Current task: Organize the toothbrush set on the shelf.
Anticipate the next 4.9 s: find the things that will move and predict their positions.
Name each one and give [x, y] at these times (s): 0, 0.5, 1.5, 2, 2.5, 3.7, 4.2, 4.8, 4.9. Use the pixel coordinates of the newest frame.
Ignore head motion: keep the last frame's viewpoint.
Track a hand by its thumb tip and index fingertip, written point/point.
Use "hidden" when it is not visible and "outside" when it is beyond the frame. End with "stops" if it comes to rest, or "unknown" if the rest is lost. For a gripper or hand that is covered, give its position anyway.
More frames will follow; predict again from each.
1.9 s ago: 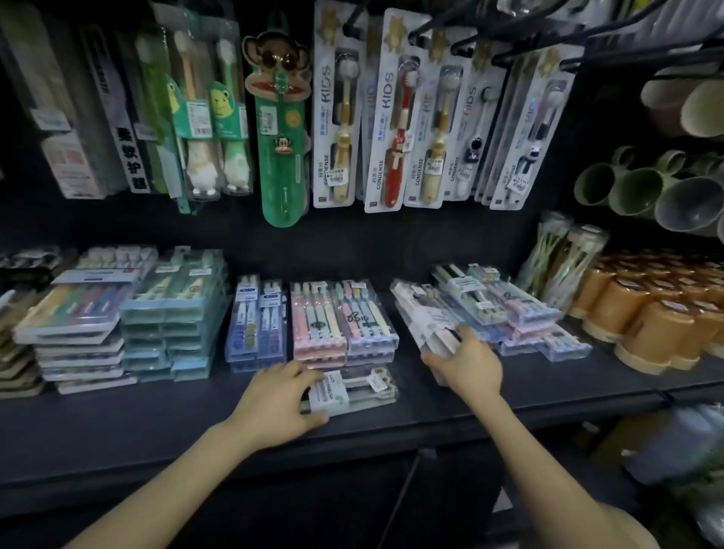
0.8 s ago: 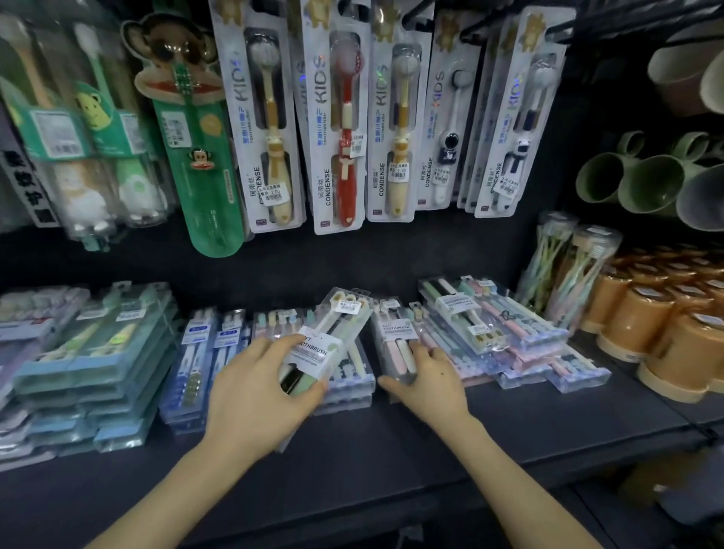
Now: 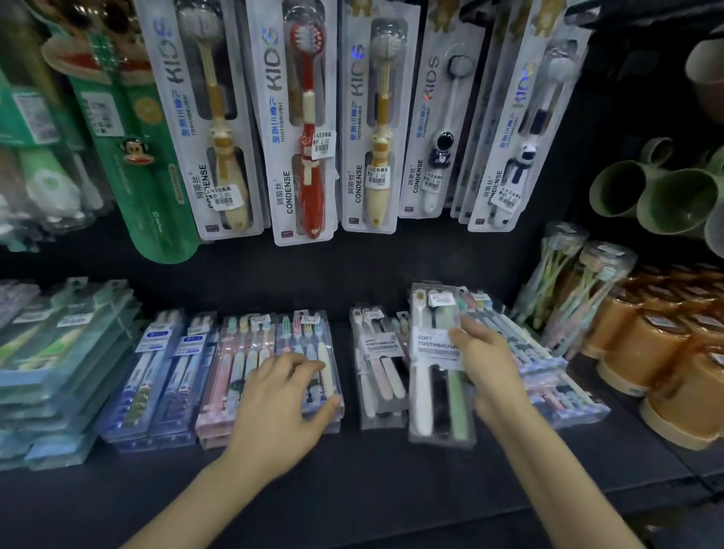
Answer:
clear pack of white, black and green toothbrushes: [439, 362] [474, 383] [474, 407] [401, 458] [375, 412] [333, 403] [324, 442] [304, 363] [303, 379]
clear pack of pink, white and black toothbrushes: [381, 360] [388, 360] [392, 365] [399, 380] stops
clear pack of white, black and green toothbrushes: [449, 329] [449, 329] [449, 329] [449, 329] [454, 332] [370, 407] [334, 435] [307, 352] [309, 370]
left hand: [336, 394]/[318, 378] [405, 354]/[370, 328] [394, 328]/[360, 314] [413, 447]/[393, 396] [380, 394]/[364, 373] [377, 427]/[347, 368] [362, 419]/[326, 372] [325, 333]/[315, 334] [330, 352]/[324, 345]
right hand: [448, 332]/[446, 314] [482, 356]/[484, 323] [481, 379]/[480, 355] [463, 412]/[465, 387] [452, 365]/[480, 339] [412, 356]/[411, 328] [428, 390]/[432, 363] [448, 432]/[472, 407] [457, 434]/[472, 407]

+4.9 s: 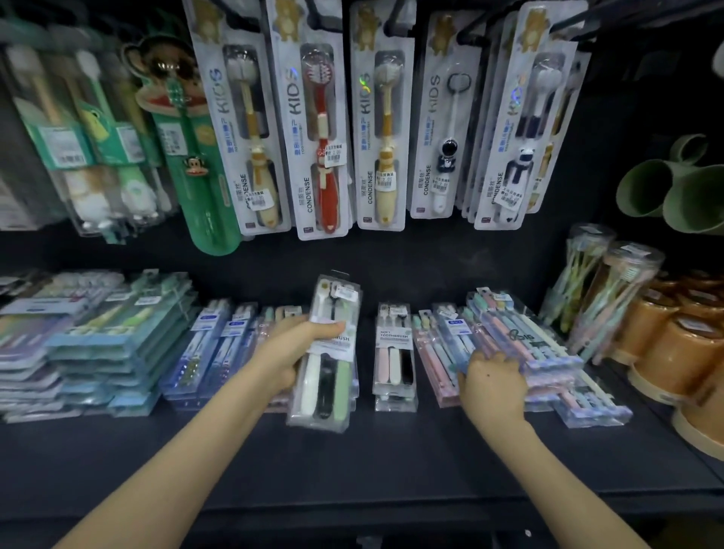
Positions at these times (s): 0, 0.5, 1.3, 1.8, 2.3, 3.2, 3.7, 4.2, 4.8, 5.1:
clear pack of white, black and green toothbrushes: [324, 360] [329, 440] [348, 478] stops
clear pack of white, black and green toothbrushes: [328, 351] [329, 430] [353, 445] [341, 438] stops
narrow blue toothbrush twin pack: [458, 338] [452, 353] [470, 367] [492, 341] [394, 330] [295, 336] [259, 341] [278, 340] [348, 326] [348, 329]
pink four-pack of pastel toothbrushes: [437, 360] [437, 360] [437, 360] [437, 360] [437, 360] [450, 349] [420, 346] [432, 334] [456, 364] [457, 370]
left hand: [345, 335]/[342, 330] [354, 440]/[359, 404] [384, 485]/[389, 390] [391, 358]/[383, 334] [399, 328]/[379, 306] [298, 332]/[281, 307] [259, 330]/[252, 311] [280, 326]/[270, 308] [351, 314]/[336, 296] [350, 318]/[338, 300]
right hand: [470, 427]/[485, 401] [476, 381]/[481, 358] [487, 409]/[494, 392] [499, 387]/[514, 365] [457, 354]/[455, 345] [447, 383]/[473, 363] [432, 394]/[455, 338] [446, 390]/[467, 336] [456, 382]/[490, 376] [515, 358]/[547, 329]

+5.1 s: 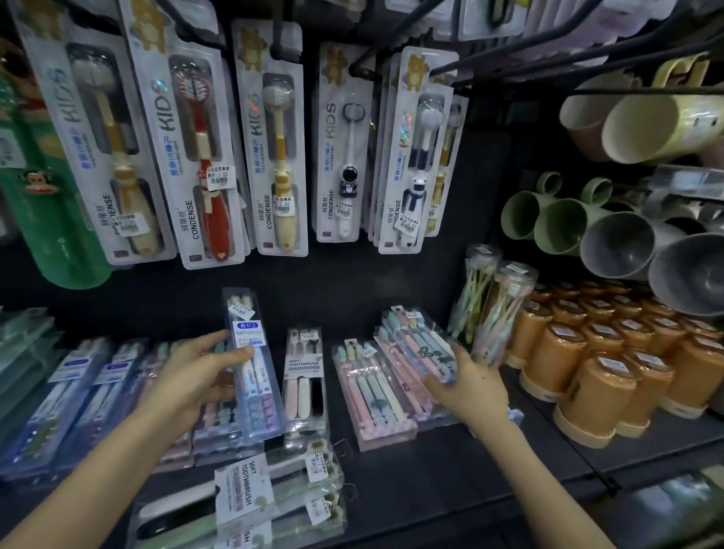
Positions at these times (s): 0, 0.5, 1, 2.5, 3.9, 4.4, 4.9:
narrow blue toothbrush twin pack: [253, 363] [187, 374] [43, 400] [108, 396] [40, 406] [6, 422] [91, 386]
pink four-pack of pastel toothbrushes: [373, 391] [373, 391] [373, 391] [373, 391] [144, 373] [150, 382] [160, 379]
blue four-pack of pastel toothbrushes: [424, 349] [377, 344] [254, 350] [235, 362] stops
left hand: [255, 351]/[244, 331] [187, 360]/[183, 343] [40, 382]/[32, 365] [103, 377]/[101, 360] [23, 383]/[2, 354] outside [48, 370]/[58, 364]
right hand: [425, 375]/[452, 343] [387, 396]/[415, 358] [245, 379]/[293, 338] [277, 385]/[305, 369] [110, 394]/[176, 365] [106, 402]/[185, 383] [64, 411]/[85, 376]

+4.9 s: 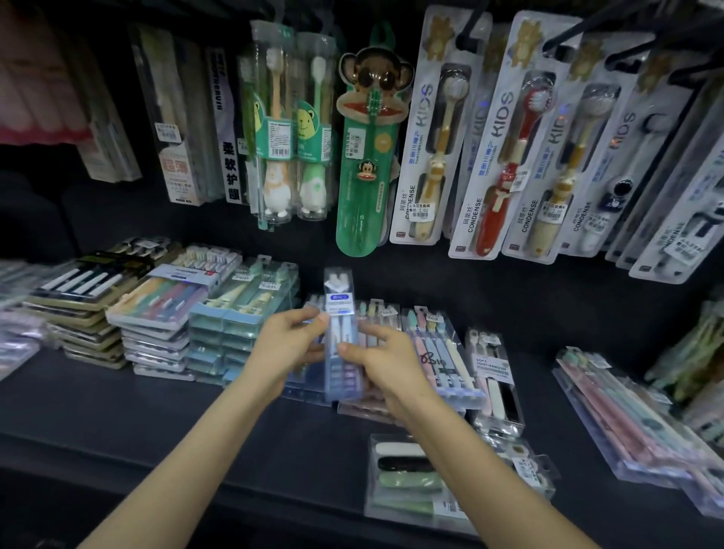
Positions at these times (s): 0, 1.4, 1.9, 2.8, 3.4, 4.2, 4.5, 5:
narrow blue toothbrush twin pack: [342, 334] [326, 338] stops
pink four-pack of pastel toothbrushes: [620, 408] [621, 403] [589, 398] [548, 407] stops
blue four-pack of pastel toothbrushes: [611, 446] [611, 446] [611, 446] [614, 413] [637, 390] [451, 347] stops
left hand: [326, 314]/[322, 310] [515, 382]/[494, 355] [519, 388]/[495, 362] [540, 415]/[510, 382] [542, 394]/[515, 364] [400, 339]/[399, 322] [448, 371]/[425, 338] [480, 391]/[454, 365]
right hand: [335, 348]/[344, 325] [624, 429]/[663, 400] [598, 436]/[627, 409] [585, 493]/[634, 483] [625, 430]/[655, 411] [437, 357]/[465, 343] [451, 354]/[464, 334] [612, 418]/[633, 406]

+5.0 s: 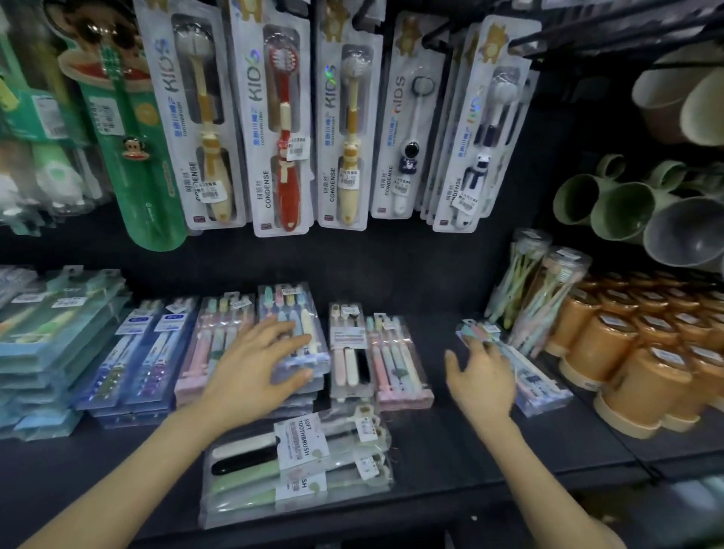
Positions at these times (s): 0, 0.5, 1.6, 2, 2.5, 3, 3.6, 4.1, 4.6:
clear pack of white, black and green toothbrushes: [300, 487] [300, 487] [300, 487] [303, 492] [291, 505] [143, 479] outside outside outside
clear pack of white, black and green toothbrushes: [300, 443] [300, 443] [302, 445] [300, 457] [286, 469] [141, 444] outside outside outside
blue four-pack of pastel toothbrushes: [292, 326] [293, 375] [293, 375] [293, 375] [293, 375] hidden hidden hidden hidden
blue four-pack of pastel toothbrushes: [517, 367] [474, 345] [297, 316] stops
left hand: [316, 365]/[305, 345] [320, 355]/[316, 332] [234, 354]/[239, 336] [261, 519]/[271, 421] [267, 521]/[276, 413] [126, 495]/[156, 389] outside outside outside
right hand: [447, 357]/[464, 343] [472, 379]/[495, 358] [360, 437]/[360, 381] [355, 497]/[343, 411] [345, 505]/[332, 420] [198, 479]/[198, 396] [51, 456]/[113, 392] outside outside

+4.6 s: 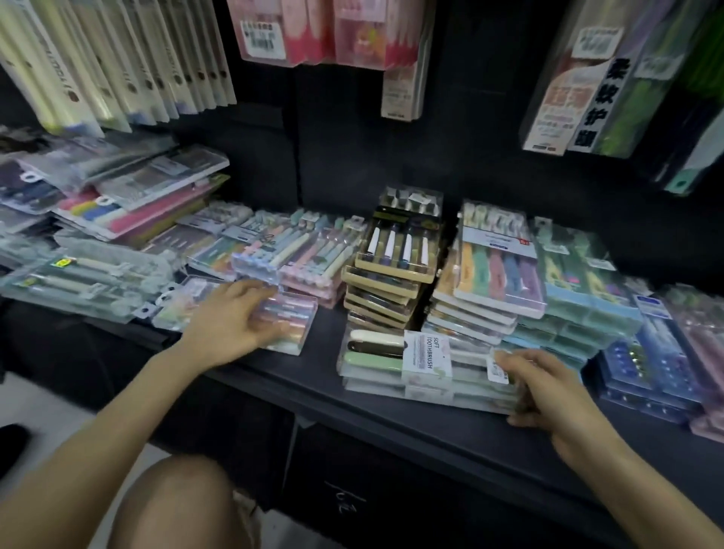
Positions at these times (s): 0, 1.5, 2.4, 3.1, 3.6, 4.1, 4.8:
wide multicolour toothbrush family pack: [235, 314] [506, 236] [498, 229] stops
blue four-pack of pastel toothbrushes: [279, 243] [279, 243] [279, 243] [268, 255] [248, 256] [226, 205] [567, 253]
pink four-pack of pastel toothbrushes: [326, 254] [326, 254] [326, 254] [314, 255] [315, 260] [282, 264] outside
left hand: [293, 326]/[279, 290] [381, 236]/[383, 218] [263, 249]/[257, 236] [258, 266]/[240, 243] [228, 259]/[228, 255] [198, 234]/[195, 217] [491, 273]/[511, 236]
right hand: [493, 354]/[496, 361] [554, 243]/[558, 254] [330, 277]/[331, 270] [307, 302]/[315, 290] [307, 280]/[338, 265] [295, 302]/[313, 260] outside

